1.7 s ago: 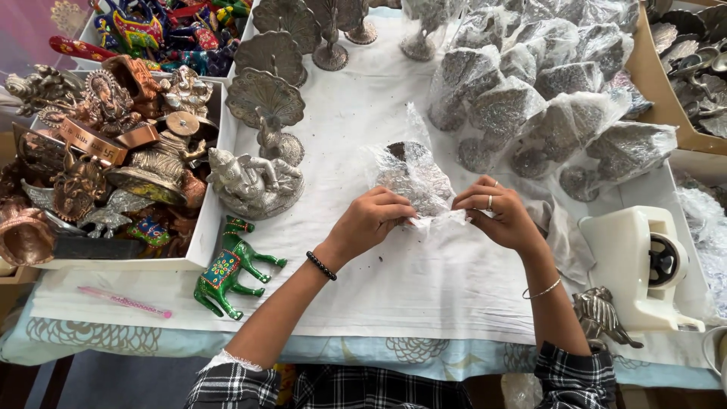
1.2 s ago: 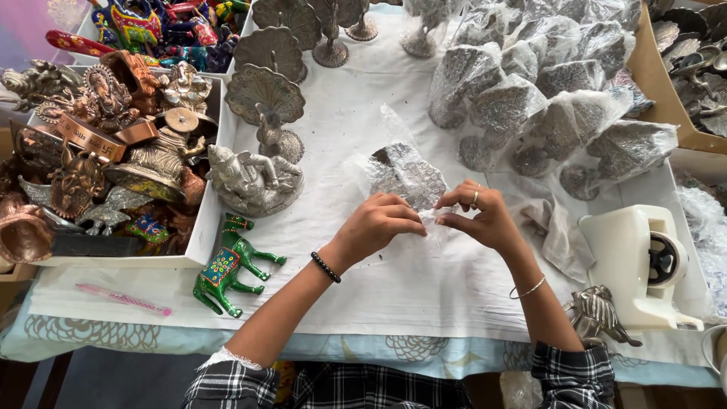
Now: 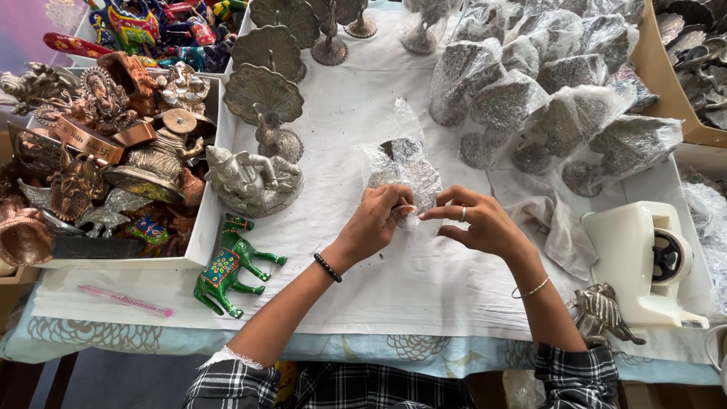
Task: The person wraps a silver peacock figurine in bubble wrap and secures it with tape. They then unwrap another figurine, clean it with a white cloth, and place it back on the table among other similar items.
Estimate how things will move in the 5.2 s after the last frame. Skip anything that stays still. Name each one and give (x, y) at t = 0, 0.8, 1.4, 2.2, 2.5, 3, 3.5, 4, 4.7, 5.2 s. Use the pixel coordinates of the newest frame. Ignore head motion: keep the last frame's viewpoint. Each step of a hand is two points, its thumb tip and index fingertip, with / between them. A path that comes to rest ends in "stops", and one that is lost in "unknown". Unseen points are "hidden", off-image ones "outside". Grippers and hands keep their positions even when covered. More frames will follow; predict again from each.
bubble wrap sheet: (409, 168) (410, 167) (405, 168) (403, 167) (402, 166) (404, 164) (395, 164) (384, 162) stops
left hand: (409, 208)/(408, 202) (411, 216)/(418, 206) (411, 211)/(415, 203) (411, 210)/(413, 201) (414, 218)/(420, 185) (413, 215)/(416, 197) (418, 216)/(418, 198) (419, 224)/(426, 207) (435, 214)/(419, 199) (426, 204)/(419, 205)
right hand: (437, 236)/(421, 217) (422, 214)/(429, 209) (423, 252)/(437, 226) (424, 210)/(428, 206) (431, 208)/(431, 203) (421, 204)/(426, 199) (422, 200)/(429, 196) (427, 195)/(446, 175) (682, 297)/(689, 292) outside

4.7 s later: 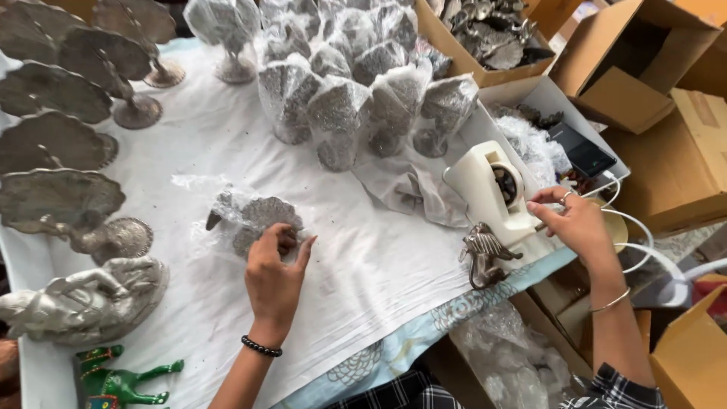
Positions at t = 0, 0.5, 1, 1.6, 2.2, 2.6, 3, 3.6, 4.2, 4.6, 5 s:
silver peacock figurine: (259, 223) (260, 218) (252, 220) (249, 220) (248, 216) (248, 213) (247, 214) (247, 214) (265, 220) (276, 219) (265, 214)
bubble wrap sheet: (243, 211) (243, 210) (233, 212) (228, 214) (228, 207) (227, 203) (228, 203) (234, 205) (272, 210) (296, 214) (285, 223)
clear tape strip: hidden (553, 224) (453, 223) (294, 221) (283, 221) (276, 216) (267, 215) hidden hidden hidden hidden
left hand: (312, 238)/(291, 231) (300, 232)/(295, 234) (292, 233)/(274, 239) (288, 233)/(248, 235) (282, 234)/(245, 225) (280, 234)/(247, 225) (280, 235)/(249, 225) (278, 239)/(247, 227) (277, 234)/(182, 236) (289, 247)/(238, 224) (274, 238)/(236, 220)
right hand: (533, 206)/(536, 199) (573, 215)/(576, 207) (552, 237)/(568, 241) (309, 241)/(282, 202) (297, 239)/(263, 211) (290, 239)/(255, 190) (284, 238)/(276, 226) (255, 203)/(250, 171) (309, 220)/(299, 204) (327, 233)/(322, 217) (301, 167)/(269, 150)

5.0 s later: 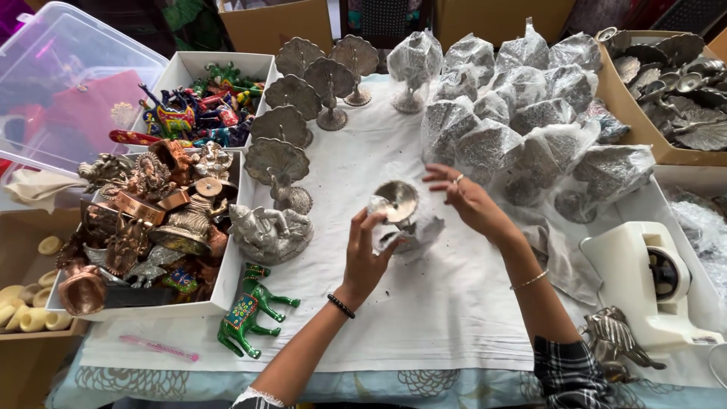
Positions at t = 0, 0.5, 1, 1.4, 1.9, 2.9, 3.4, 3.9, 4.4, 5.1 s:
silver peacock figurine: (403, 218) (424, 216) (439, 218) (455, 230) (435, 207) (439, 213) (432, 218) (439, 216) (442, 213) (447, 219)
bubble wrap sheet: (416, 231) (433, 217) (436, 201) (448, 210) (435, 190) (435, 199) (427, 228) (432, 230) (435, 226) (441, 228)
left hand: (402, 240)/(382, 214) (426, 268)/(393, 222) (439, 236)/(447, 227) (447, 243)/(462, 239) (434, 227)/(446, 219) (433, 236)/(442, 228) (389, 219)/(409, 208) (424, 250)/(403, 215) (422, 237)/(416, 226) (430, 239)/(432, 241)
right hand: (448, 188)/(424, 171) (420, 176)/(421, 172) (452, 170)/(454, 167) (457, 185)/(456, 175) (449, 237)/(471, 176) (446, 198)/(439, 187) (433, 216)/(434, 159) (443, 203)/(430, 169) (440, 211)/(427, 176) (436, 216)/(427, 192)

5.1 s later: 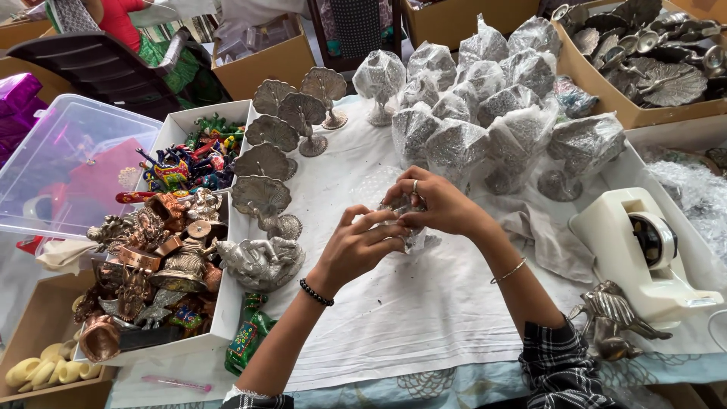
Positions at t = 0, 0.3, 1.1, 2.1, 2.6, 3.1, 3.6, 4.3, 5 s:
silver peacock figurine: (409, 223) (402, 221) (388, 218) (362, 235) (390, 243) (371, 246) (366, 241) (368, 242) (372, 236)
bubble wrap sheet: (411, 232) (407, 233) (393, 234) (382, 235) (393, 231) (376, 234) (369, 231) (372, 231) (375, 226)
left hand: (396, 245)/(398, 246) (397, 245)/(397, 244) (383, 244)/(374, 239) (381, 235)/(371, 235) (396, 252)/(387, 250) (364, 252)/(342, 246) (366, 260)/(360, 268) (363, 257)/(360, 271) (388, 282)/(365, 265)
right hand: (400, 222)/(388, 201) (414, 232)/(395, 211) (402, 252)/(397, 229) (374, 217)/(370, 210) (414, 234)/(410, 229) (392, 284)/(391, 255) (380, 274)/(374, 255) (388, 264)/(384, 257) (387, 271)/(383, 258)

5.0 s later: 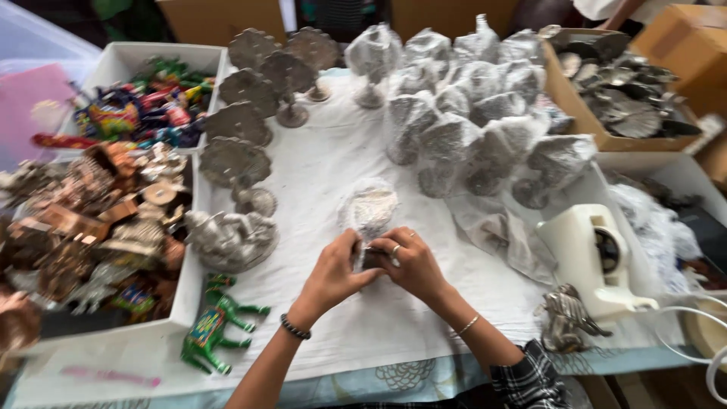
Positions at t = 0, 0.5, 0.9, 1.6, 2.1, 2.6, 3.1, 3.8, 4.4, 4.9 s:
silver peacock figurine: (370, 220) (380, 220) (371, 224) (348, 228) (345, 235) (318, 242) (276, 252) (294, 224) (300, 232) (342, 234)
bubble wrap sheet: (369, 209) (376, 209) (368, 214) (343, 215) (342, 222) (314, 228) (270, 239) (285, 219) (290, 228) (338, 226)
left hand: (379, 270)/(356, 250) (374, 261)/(369, 255) (333, 232)/(338, 235) (369, 260)/(371, 244) (367, 263)/(368, 241) (321, 283)/(352, 233) (262, 297)/(314, 249) (323, 221)/(325, 226) (324, 225)/(340, 227) (357, 250)/(347, 235)
right hand: (376, 257)/(375, 244) (381, 259)/(377, 241) (384, 259)/(382, 247) (378, 265)/(381, 263) (382, 265)/(392, 252) (379, 314)/(365, 294) (383, 295)/(371, 288) (354, 289)/(353, 272) (357, 295)/(342, 278) (396, 261)/(385, 261)

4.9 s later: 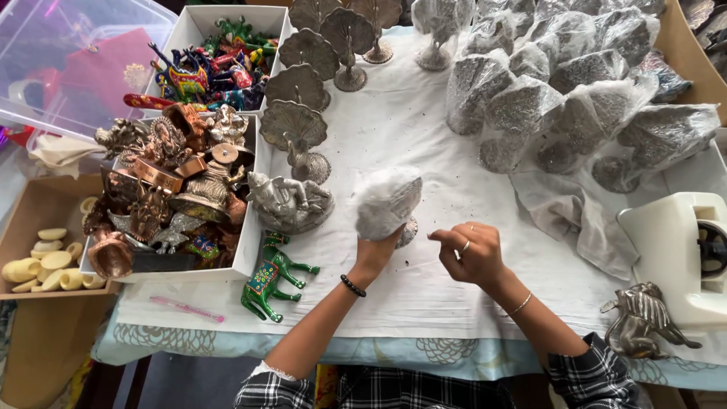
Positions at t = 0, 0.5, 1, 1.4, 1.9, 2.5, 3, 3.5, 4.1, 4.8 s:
silver peacock figurine: (390, 207) (414, 219) (413, 221) (416, 219) (401, 221) (443, 215) stops
bubble wrap sheet: (386, 199) (416, 217) (415, 219) (416, 217) (401, 217) (443, 211) stops
left hand: (405, 224)/(395, 209) (405, 251)/(402, 187) (392, 242)/(391, 222) (414, 242)/(394, 217) (377, 236)/(383, 215) (632, 225)/(613, 217) (707, 344)/(722, 327) outside/(715, 324) outside outside
right hand: (444, 239)/(433, 239) (432, 243)/(439, 221) (417, 246)/(414, 221) (424, 228)/(420, 214) (661, 245)/(663, 231) outside outside outside outside outside

